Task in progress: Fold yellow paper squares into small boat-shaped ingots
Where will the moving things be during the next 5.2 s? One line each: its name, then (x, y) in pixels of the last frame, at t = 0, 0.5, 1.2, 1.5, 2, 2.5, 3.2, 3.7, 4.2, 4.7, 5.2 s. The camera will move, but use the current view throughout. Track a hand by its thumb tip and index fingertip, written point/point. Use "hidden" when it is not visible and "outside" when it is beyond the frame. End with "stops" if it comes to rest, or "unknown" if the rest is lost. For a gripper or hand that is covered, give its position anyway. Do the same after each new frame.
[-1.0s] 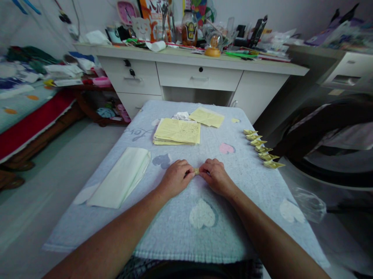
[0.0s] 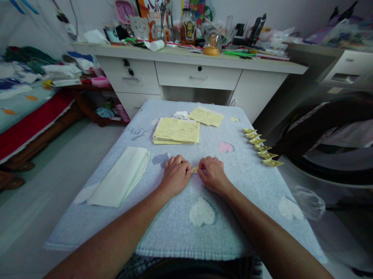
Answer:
left hand: (192, 170)/(190, 172) (196, 172)/(193, 167) (197, 171)/(199, 168) (196, 166)/(197, 164) (198, 169)/(196, 169) (195, 167)/(192, 166) (197, 167)/(193, 166) (197, 169)/(195, 167) (197, 170)/(188, 176) (198, 173)/(193, 175) (196, 171)/(194, 173)
right hand: (199, 169)/(200, 170) (198, 170)/(199, 168) (200, 172)/(199, 169) (199, 172)/(198, 170) (198, 167)/(199, 173) (195, 170)/(196, 175) (194, 173)/(196, 178) (197, 168)/(198, 172) (197, 168)/(197, 171) (197, 169)/(197, 174) (195, 171)/(195, 175)

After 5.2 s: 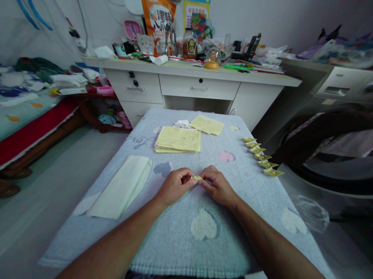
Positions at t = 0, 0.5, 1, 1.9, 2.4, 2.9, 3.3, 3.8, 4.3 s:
left hand: (197, 180)/(195, 182) (195, 179)/(195, 182) (196, 179)/(194, 178) (196, 183)/(198, 176) (195, 181)/(197, 184) (195, 179)/(196, 183) (192, 177)/(196, 177) (191, 177)/(195, 179) (187, 170)/(188, 172)
right hand: (197, 181)/(196, 185) (198, 181)/(196, 183) (200, 179)/(199, 182) (197, 181)/(197, 182) (196, 183)/(196, 181) (195, 180)/(197, 184) (195, 181)/(197, 180) (197, 180)/(197, 180) (205, 174)/(204, 176)

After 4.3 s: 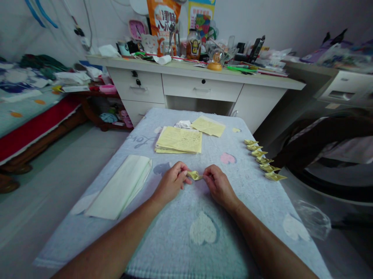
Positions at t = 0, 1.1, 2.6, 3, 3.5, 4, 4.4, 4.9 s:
left hand: (187, 171)/(188, 173) (193, 174)/(191, 171) (196, 179)/(196, 182) (195, 179)/(196, 177) (195, 177)/(196, 175) (198, 181)/(195, 168) (197, 180)/(196, 170) (196, 178)/(194, 176)
right hand: (205, 176)/(204, 178) (201, 176)/(200, 178) (200, 178)/(200, 182) (202, 176)/(202, 183) (204, 174)/(204, 179) (199, 181)/(200, 177) stops

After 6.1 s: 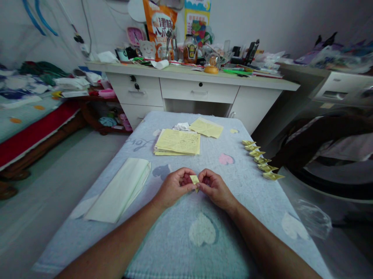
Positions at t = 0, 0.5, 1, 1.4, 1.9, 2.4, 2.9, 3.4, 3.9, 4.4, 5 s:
left hand: (198, 186)/(195, 177) (196, 184)/(193, 182) (196, 184)/(193, 184) (199, 185)/(193, 181) (200, 186)/(198, 179) (201, 186)/(198, 180) (199, 186)/(196, 180) (200, 188)/(197, 180) (197, 182)/(197, 177) (196, 180)/(193, 178) (191, 176)/(189, 175)
right hand: (196, 185)/(201, 183) (197, 184)/(202, 184) (197, 184)/(197, 183) (201, 184)/(201, 183) (201, 184)/(201, 183) (201, 185)/(201, 181) (201, 189)/(199, 181) (200, 186)/(198, 180) (199, 189)/(197, 178) (202, 180)/(202, 176) (206, 179)/(203, 181)

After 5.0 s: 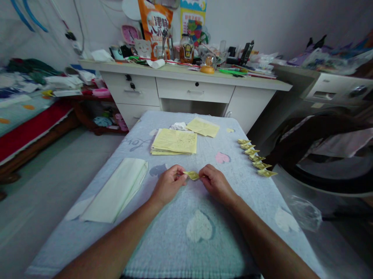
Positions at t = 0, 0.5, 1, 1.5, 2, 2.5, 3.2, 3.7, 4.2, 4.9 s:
yellow folded paper ingot: (193, 176) (235, 168) (270, 183) stops
yellow paper sheet with writing: (175, 140) (175, 140) (175, 140) (175, 140) (175, 140) (174, 140) (175, 140) (176, 140) (177, 144) (213, 155)
left hand: (188, 175)/(186, 174) (188, 179)/(188, 176) (188, 180)/(187, 177) (188, 180)/(187, 177) (186, 178)/(186, 176) (183, 175)/(184, 174) (182, 175)/(183, 170) (180, 173)/(182, 164) (182, 174)/(186, 162) (181, 174)/(182, 159)
right hand: (203, 178)/(199, 180) (247, 168)/(244, 172) (281, 182)/(277, 184) (287, 182)/(279, 179) (218, 166)/(215, 164) (192, 153)/(189, 149) (193, 150)/(193, 151) (193, 152)/(191, 152) (194, 159)/(190, 160) (227, 162)/(221, 161)

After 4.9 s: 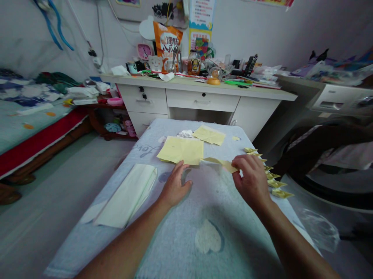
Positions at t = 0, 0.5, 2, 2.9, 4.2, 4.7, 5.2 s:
yellow paper sheet with writing: (221, 164) (209, 192) (204, 185) (205, 178) (205, 181) (207, 190) (203, 183)
left hand: (189, 181)/(190, 167) (189, 182)/(190, 163) (190, 181)/(190, 172) (191, 187)/(197, 182) (192, 180)/(192, 177) (195, 191)/(197, 187) (193, 192)/(193, 195)
right hand: (236, 171)/(230, 170) (202, 172)/(197, 160) (216, 220)/(208, 177) (221, 188)/(215, 183) (221, 183)/(218, 184) (217, 192)/(218, 182) (216, 191)/(212, 188)

